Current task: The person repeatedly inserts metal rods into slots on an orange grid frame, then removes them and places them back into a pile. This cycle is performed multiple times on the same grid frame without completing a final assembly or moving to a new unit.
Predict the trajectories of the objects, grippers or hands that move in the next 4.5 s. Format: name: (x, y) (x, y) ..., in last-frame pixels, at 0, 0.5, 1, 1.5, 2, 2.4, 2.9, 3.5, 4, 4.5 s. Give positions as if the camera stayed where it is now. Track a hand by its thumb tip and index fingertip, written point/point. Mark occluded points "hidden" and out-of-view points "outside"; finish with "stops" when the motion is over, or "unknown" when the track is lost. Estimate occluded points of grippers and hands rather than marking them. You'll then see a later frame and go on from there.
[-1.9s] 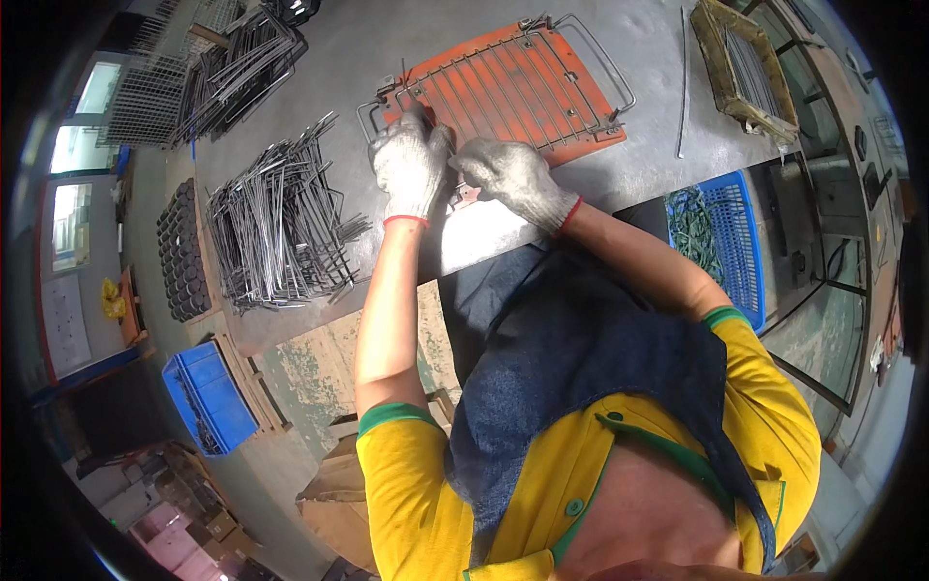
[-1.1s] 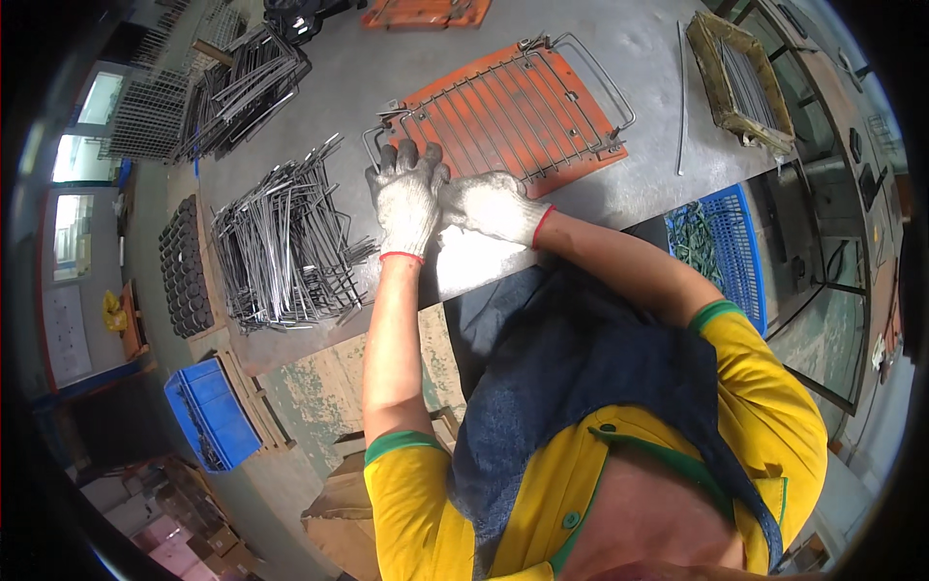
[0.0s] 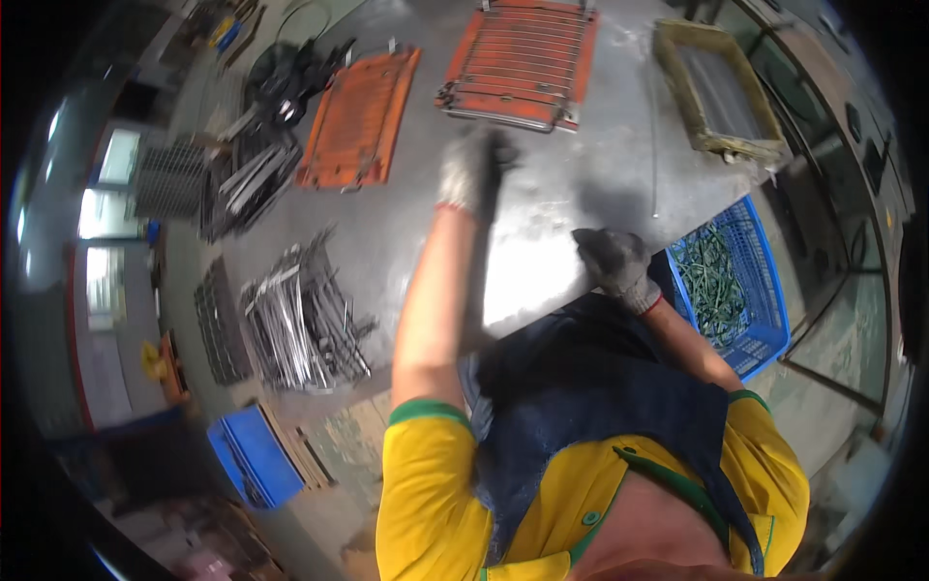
orange jig with wide wire handles: (520, 61) outside outside outside outside outside outside hidden hidden hidden
orange jig with narrow handles and red clamps: (357, 119) (379, 107) (446, 184) (480, 213) (480, 225) (481, 223) stops
bundle of straight metal rods: hidden hidden hidden hidden (715, 85) (723, 83) (723, 67) (526, 239) (530, 245) (500, 215)
left hand: (487, 124)/(501, 134) (334, 175)/(351, 163) (411, 262)/(424, 269) (418, 293)/(424, 303) (397, 277)/(406, 292) (383, 264)/(391, 275) (379, 260)/(386, 258) (543, 259)/(544, 228) (532, 262)/(532, 231) (517, 208)/(534, 207)
right hand: (578, 253)/(576, 236) (567, 262)/(569, 245) (620, 197)/(615, 169) (704, 88)/(704, 91) (710, 90)/(713, 101) (720, 90)/(724, 97) (721, 52)/(705, 52) (552, 268)/(546, 255) (538, 280)/(537, 274) (531, 282)/(527, 271)

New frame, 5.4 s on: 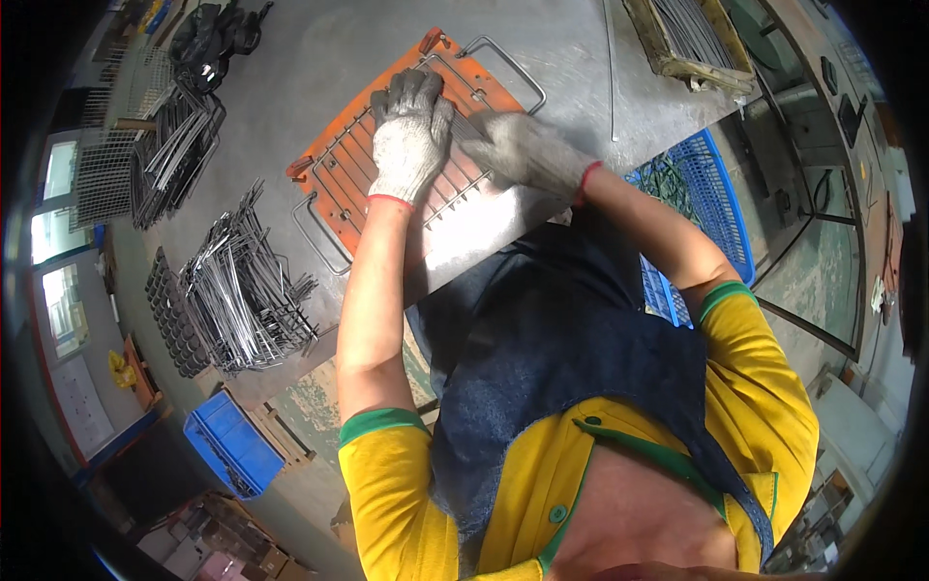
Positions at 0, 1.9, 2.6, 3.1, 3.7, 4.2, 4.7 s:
bundle of straight metal rods: (449, 138) (417, 155) (406, 162) (412, 161) (415, 152) stops
left hand: (452, 108)/(439, 83) (419, 152)/(406, 117) (394, 198)/(385, 159) (399, 200)/(381, 183) (391, 205)/(374, 185) (245, 279)/(235, 279) (251, 280)/(242, 286)
right hand: (480, 158)/(478, 140) (529, 87)/(530, 67) (535, 85)/(534, 63) (537, 85)/(536, 61) (539, 83)/(539, 61) stops

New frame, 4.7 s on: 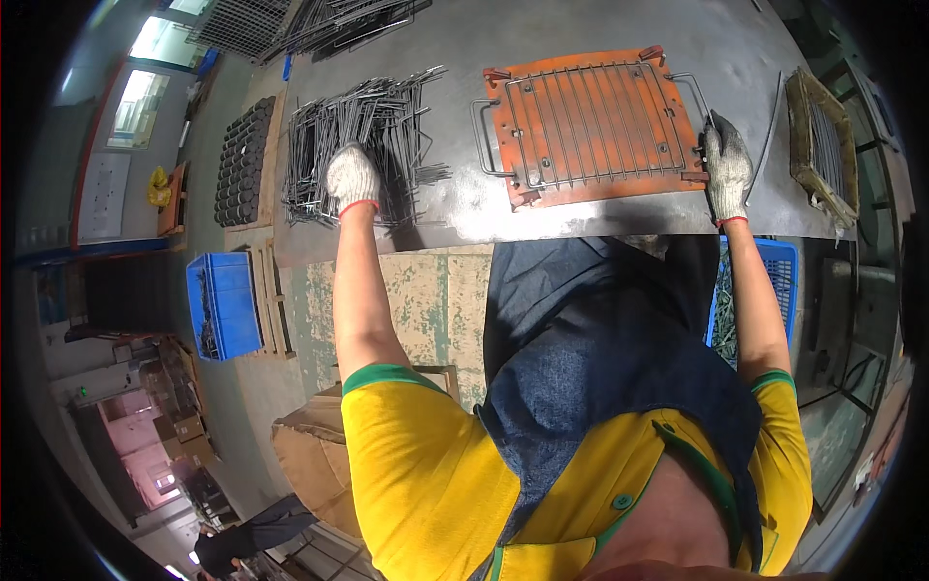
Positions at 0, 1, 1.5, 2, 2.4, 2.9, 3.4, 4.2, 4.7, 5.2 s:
bent metal wire: hidden (332, 133) (581, 122) (655, 120) (655, 119) (657, 120) hidden hidden hidden hidden
bent metal wire: hidden hidden hidden hidden hidden hidden hidden (348, 143) (526, 141) (532, 135)
left hand: (369, 150)/(356, 151) (339, 128)/(333, 124) (557, 64)/(565, 71) (658, 103)/(647, 100) (659, 117)/(652, 100) (663, 128)/(654, 104) (615, 109)/(606, 89) (343, 136)/(336, 139) (512, 107)/(519, 111) (546, 131)/(537, 116)
right hand: (710, 128)/(711, 115) (710, 129)/(713, 115) (692, 158)/(690, 147) (672, 174)/(676, 154) (671, 167)/(669, 164) (690, 160)/(704, 137) (701, 161)/(703, 144) (701, 160)/(703, 143) (603, 194)/(606, 157) (548, 195)/(543, 179)

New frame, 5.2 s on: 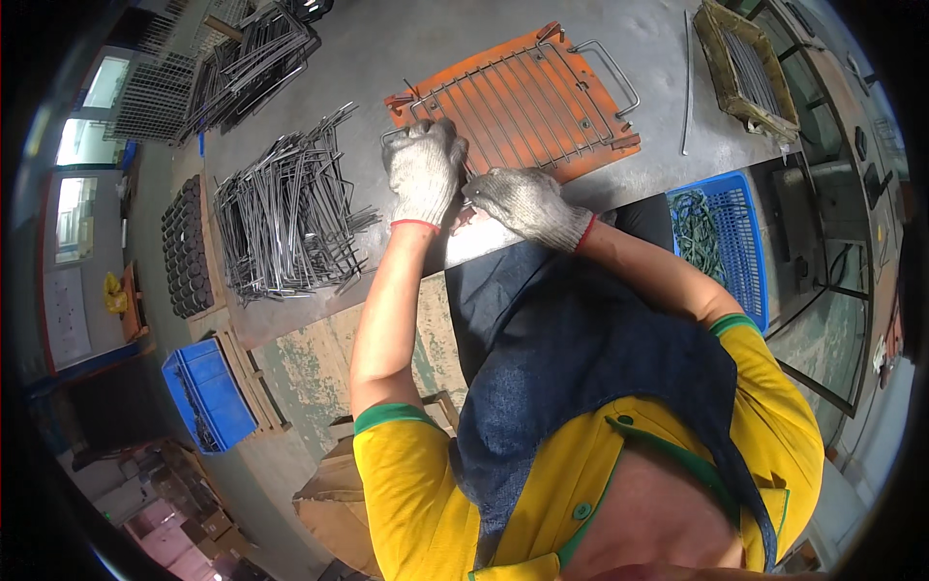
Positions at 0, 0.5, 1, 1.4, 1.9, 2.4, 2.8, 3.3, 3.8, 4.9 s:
orange jig with wide wire handles: hidden hidden outside outside outside outside outside outside outside (479, 116)
orange jig with narrow handles and red clamps: (511, 119) (511, 119) (522, 120) (559, 79) outside outside stops
left hand: (461, 143)/(449, 130) (457, 155)/(446, 140) (402, 177)/(402, 185) (477, 159)/(487, 179) (593, 49)/(580, 55) (450, 126)/(440, 116) (450, 113)/(438, 106) (425, 57)/(395, 75) (401, 43)/(398, 58) (408, 193)/(372, 182)
right hand: (482, 206)/(472, 192) (457, 223)/(466, 207) (627, 154)/(628, 122) (629, 147)/(629, 137) (625, 145)/(625, 134) (613, 120)/(613, 113) (620, 129)/(614, 112) (620, 121)/(620, 111) (611, 116)/(609, 114) (724, 65)/(721, 64)

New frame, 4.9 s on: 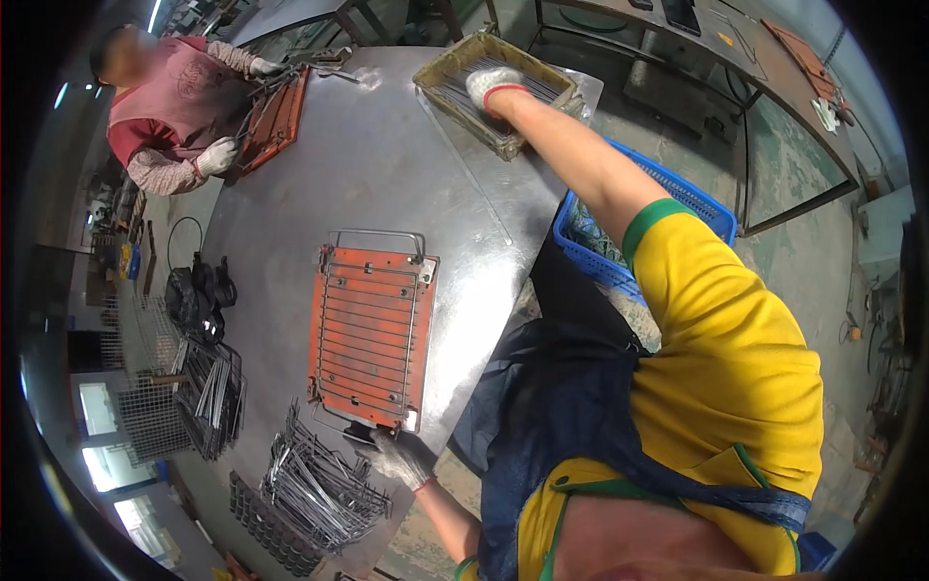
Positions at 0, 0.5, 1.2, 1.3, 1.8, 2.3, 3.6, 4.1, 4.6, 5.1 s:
bundle of straight metal rods: hidden (500, 85) (486, 47) (485, 42) (397, 273) (401, 341) (375, 292) (387, 306) (384, 319) (376, 330)
left hand: (373, 429)/(348, 433) (362, 427)/(346, 428) (352, 424)/(336, 423) (353, 423)/(336, 422) (371, 394)/(336, 390) (415, 358)/(392, 326) (361, 288)/(373, 286) (373, 287)/(363, 273) (395, 299)/(376, 279) (395, 321)/(373, 294)
right hand: (488, 98)/(487, 98) (504, 94)/(511, 93) (500, 71)/(506, 74) (493, 67)/(500, 68) (430, 308)/(424, 302) (429, 355)/(434, 344) (408, 319)/(402, 321) (417, 304)/(411, 295) (431, 253)/(417, 231) (418, 238)/(411, 218)

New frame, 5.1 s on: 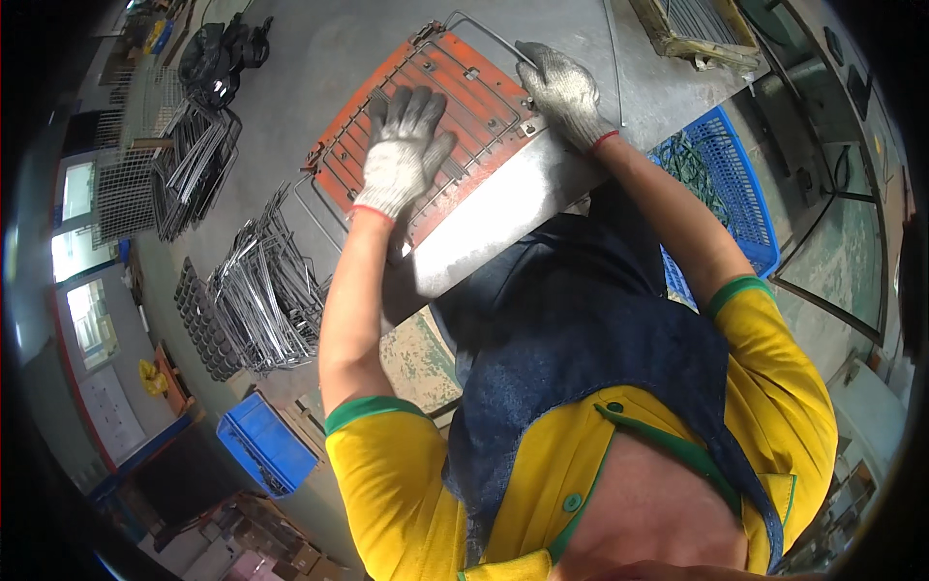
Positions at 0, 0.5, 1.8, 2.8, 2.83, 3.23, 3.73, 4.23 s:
bent metal wire: hidden hidden (278, 292) (478, 121) (482, 118) (475, 95) (482, 91) hidden
left hand: (451, 135)/(439, 96) (430, 145)/(411, 104) (282, 284)/(275, 293) (448, 90)/(459, 93) (456, 87)/(466, 90) (476, 83)/(453, 85) (488, 90)/(468, 72) (384, 155)/(360, 140)
right hand: (521, 65)/(521, 44) (525, 61)/(525, 48) (537, 59)/(534, 42) (521, 129)/(513, 106) (519, 126)/(511, 109) (516, 145)/(511, 112) (520, 119)/(524, 81) (545, 100)/(543, 80)

